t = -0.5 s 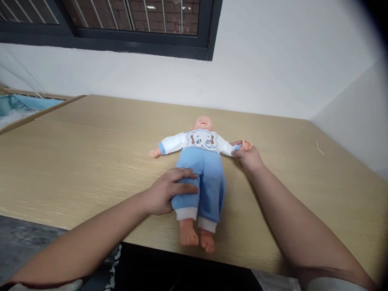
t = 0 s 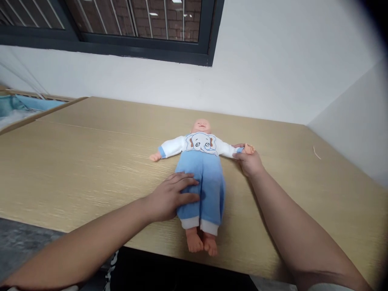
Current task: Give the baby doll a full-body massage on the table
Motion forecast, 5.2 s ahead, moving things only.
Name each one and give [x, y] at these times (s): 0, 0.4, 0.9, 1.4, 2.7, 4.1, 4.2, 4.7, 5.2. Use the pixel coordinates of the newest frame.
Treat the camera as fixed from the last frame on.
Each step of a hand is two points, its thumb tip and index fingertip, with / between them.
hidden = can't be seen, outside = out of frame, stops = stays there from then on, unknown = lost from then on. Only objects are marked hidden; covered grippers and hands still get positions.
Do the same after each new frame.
baby doll in blue and white outfit: [201, 162] [201, 169] [201, 172] [203, 165] [201, 178] [204, 165] stops
right hand: [235, 154]/[235, 148] [224, 160]/[221, 155] [218, 164]/[214, 159] [232, 155]/[231, 150] [219, 164]/[217, 163] [240, 153]/[240, 148] [245, 153]/[244, 146] [255, 193]/[254, 177] [215, 233]/[211, 225]

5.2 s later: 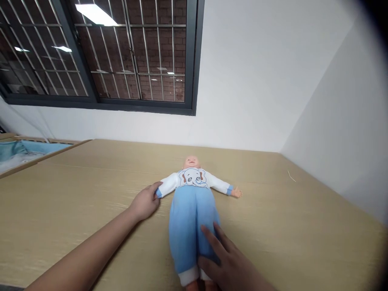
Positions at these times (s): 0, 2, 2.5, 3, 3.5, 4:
baby doll in blue and white outfit: [193, 196] [188, 198] [185, 200] stops
left hand: [159, 198]/[164, 185] [168, 176]/[165, 175] [169, 185]/[169, 179] [173, 189]/[173, 185] [172, 188]/[169, 186] [165, 179]/[164, 177]
right hand: [208, 273]/[203, 262] [192, 265]/[193, 264] [198, 222]/[195, 206] [198, 222]/[187, 213] [200, 275]/[190, 249] [195, 270]/[190, 268]

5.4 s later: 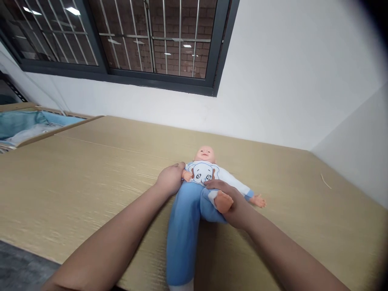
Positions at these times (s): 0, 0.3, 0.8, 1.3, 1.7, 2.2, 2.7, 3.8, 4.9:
left hand: [186, 176]/[184, 174] [183, 174]/[181, 171] [176, 162]/[174, 162] [175, 164]/[174, 164] [178, 172]/[177, 170] [182, 172]/[179, 171] [178, 168]/[174, 167] [178, 170]/[175, 169] [177, 169]/[172, 170]
right hand: [213, 199]/[206, 187] [220, 217]/[213, 198] [207, 275]/[200, 262] [207, 274]/[201, 262] [220, 217]/[216, 200] [213, 204]/[206, 193] [215, 220]/[208, 203] [218, 231]/[215, 212] [211, 262]/[204, 239]

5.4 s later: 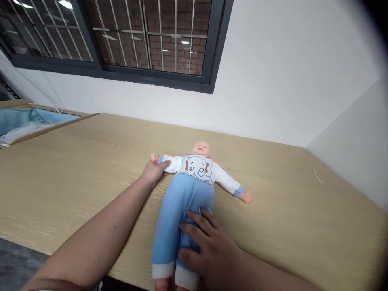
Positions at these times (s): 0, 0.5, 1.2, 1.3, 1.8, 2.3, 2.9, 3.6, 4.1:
right hand: [189, 265]/[182, 254] [208, 228]/[207, 207] [202, 233]/[197, 213] [200, 247]/[195, 229] [185, 270]/[181, 266] [196, 258]/[191, 241] [205, 210]/[198, 195] [190, 275]/[181, 254] [191, 272]/[182, 253]

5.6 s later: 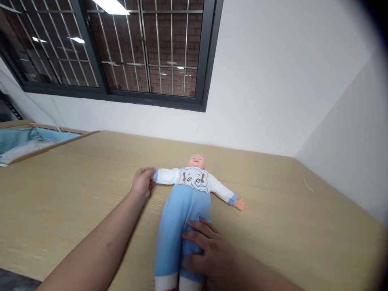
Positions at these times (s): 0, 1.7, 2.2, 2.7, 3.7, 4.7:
baby doll in blue and white outfit: [191, 196] [175, 203] [189, 198] [196, 196] stops
right hand: [196, 283]/[184, 267] [211, 217]/[204, 207] [208, 196]/[195, 187] [211, 191]/[210, 182] [209, 195]/[216, 205] [203, 199]/[201, 185]

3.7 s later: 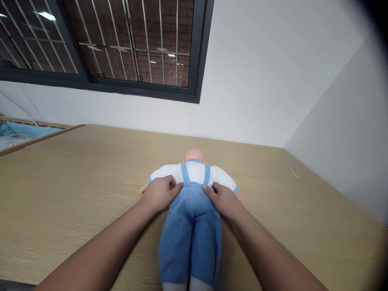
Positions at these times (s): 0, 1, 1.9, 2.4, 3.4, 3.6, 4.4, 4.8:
left hand: [182, 183]/[173, 191] [190, 185]/[187, 165] [189, 192]/[194, 188] [188, 192]/[194, 187] [189, 194]/[195, 178] [188, 194]/[194, 174] stops
right hand: [205, 186]/[211, 195] [199, 190]/[197, 177] [200, 195]/[193, 189] [199, 195]/[197, 190] [198, 195]/[196, 180] [198, 196]/[196, 176] [198, 195]/[197, 175] [198, 196]/[197, 172]

